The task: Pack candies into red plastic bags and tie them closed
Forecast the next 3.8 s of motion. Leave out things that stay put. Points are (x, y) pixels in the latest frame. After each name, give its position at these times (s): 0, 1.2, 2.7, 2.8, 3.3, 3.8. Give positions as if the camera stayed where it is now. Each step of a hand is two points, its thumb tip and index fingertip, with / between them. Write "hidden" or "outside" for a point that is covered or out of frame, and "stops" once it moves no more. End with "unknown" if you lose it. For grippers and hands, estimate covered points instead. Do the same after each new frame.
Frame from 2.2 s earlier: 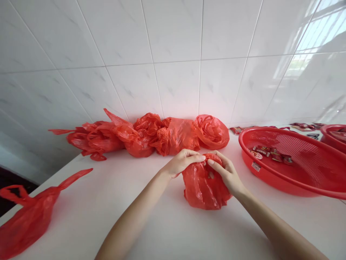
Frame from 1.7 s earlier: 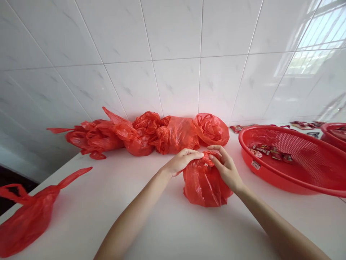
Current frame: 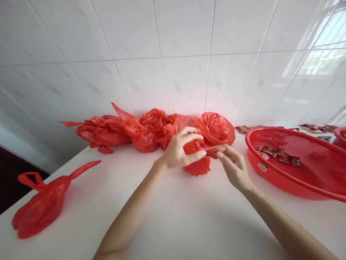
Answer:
small filled red plastic bag: (197, 159) (206, 177) (201, 164) (201, 164) (199, 158) (195, 157)
left hand: (204, 150)/(204, 140) (194, 135)/(194, 135) (193, 142)/(191, 133) (197, 147)/(199, 143) (193, 132)/(190, 143) (196, 133)/(198, 141)
right hand: (218, 151)/(213, 153) (193, 164)/(192, 161) (205, 139)/(203, 147) (206, 139)/(203, 145) (214, 135)/(212, 143) (209, 138)/(209, 149)

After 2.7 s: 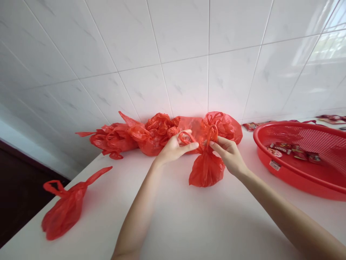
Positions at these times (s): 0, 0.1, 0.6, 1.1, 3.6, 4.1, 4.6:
small filled red plastic bag: (207, 166) (206, 166) (204, 160) (200, 160) hidden hidden (66, 207)
left hand: (197, 145)/(195, 135) (202, 149)/(203, 145) (196, 134)/(194, 146) (200, 135)/(202, 143) unknown
right hand: (209, 141)/(207, 148) (210, 140)/(207, 147) (218, 136)/(216, 144) (212, 140)/(214, 151) (232, 176)/(229, 179) (229, 181)/(227, 183) (228, 184)/(227, 186)

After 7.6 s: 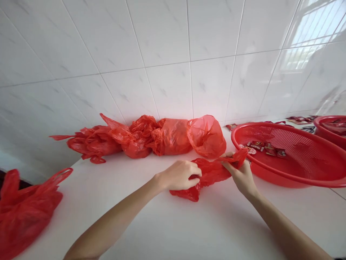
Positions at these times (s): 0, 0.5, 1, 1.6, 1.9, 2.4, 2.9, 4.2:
thin red plastic bag: (207, 175) (200, 168) (196, 180) (187, 185) (189, 187) (192, 184) (191, 185) (208, 192)
left hand: (197, 181)/(197, 185) (196, 188)/(190, 194) (167, 181)/(162, 178) (163, 188)/(160, 186) (177, 185)/(181, 181) (173, 183)/(167, 185) (177, 186)/(173, 190) (190, 186)/(192, 188)
right hand: (219, 160)/(221, 161) (232, 150)/(235, 154) (225, 157)/(232, 146) (208, 185)/(205, 184) (210, 184)/(201, 180) (220, 187)/(212, 192) (217, 184)/(213, 189) (255, 179)/(254, 181)

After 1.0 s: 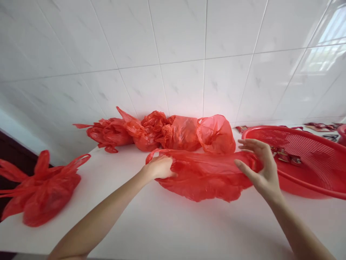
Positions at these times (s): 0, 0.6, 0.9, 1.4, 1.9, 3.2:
thin red plastic bag: (203, 176) (192, 181) (194, 182) (197, 180) (196, 181) (214, 188)
red plastic colander basket: (300, 160) (300, 160) (300, 160) (300, 160) (300, 160) (309, 160)
left hand: (174, 174)/(169, 171) (170, 181)/(167, 178) (183, 179)/(187, 176) (179, 177)/(173, 179) (183, 181)/(179, 184) (197, 181)/(198, 183)
right hand: (235, 156)/(243, 146) (214, 183)/(210, 182) (216, 182)/(206, 177) (225, 185)/(217, 189) (223, 183)/(219, 187) (264, 182)/(262, 184)

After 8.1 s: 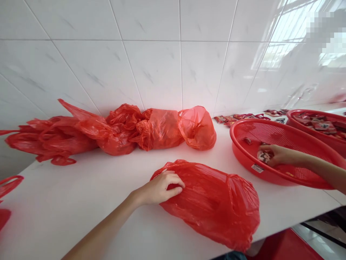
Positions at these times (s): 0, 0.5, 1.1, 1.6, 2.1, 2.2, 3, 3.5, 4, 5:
thin red plastic bag: (210, 202) (201, 186) (197, 193) (194, 190) (190, 179) (189, 176) (188, 175) (185, 175) (170, 153) (167, 155)
handful of wrapped candies: (264, 155) (223, 139) (189, 179) (197, 181) (186, 172) (184, 169) (181, 172) (181, 172) (161, 178) (165, 175)
left hand: (181, 189)/(184, 194) (181, 188)/(187, 177) (179, 193)/(185, 170) (193, 188)/(193, 171) (187, 178)/(186, 165) (183, 176)/(184, 165) (167, 188)/(171, 180) (145, 189)/(150, 183) (128, 122)/(127, 111) (157, 114)/(153, 110)
right hand: (268, 160)/(263, 159) (224, 154)/(216, 139) (199, 191)/(180, 160) (209, 194)/(189, 166) (216, 176)/(196, 167) (216, 170)/(199, 165) (205, 166)/(212, 164) (200, 150)/(208, 153) (205, 113)/(206, 101) (173, 151)/(166, 134)

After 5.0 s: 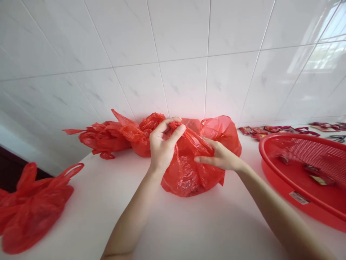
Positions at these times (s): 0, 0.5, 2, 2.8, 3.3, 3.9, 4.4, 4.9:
thin red plastic bag: (190, 165) (192, 171) (202, 171) stops
handful of wrapped candies: (187, 184) (189, 196) (196, 187) stops
left hand: (184, 125)/(181, 121) (184, 128)/(180, 123) (195, 140)/(202, 135) (190, 141)/(190, 153) (193, 152)/(192, 154) (192, 150)/(194, 152) (196, 147)/(197, 150) (197, 145)/(196, 152)
right hand: (195, 161)/(190, 143) (210, 132)/(210, 141) (200, 152)/(201, 152) (203, 151)/(194, 146) (206, 150)/(199, 144) (206, 148)/(198, 141) (203, 152)/(198, 138) (196, 151)/(189, 147)

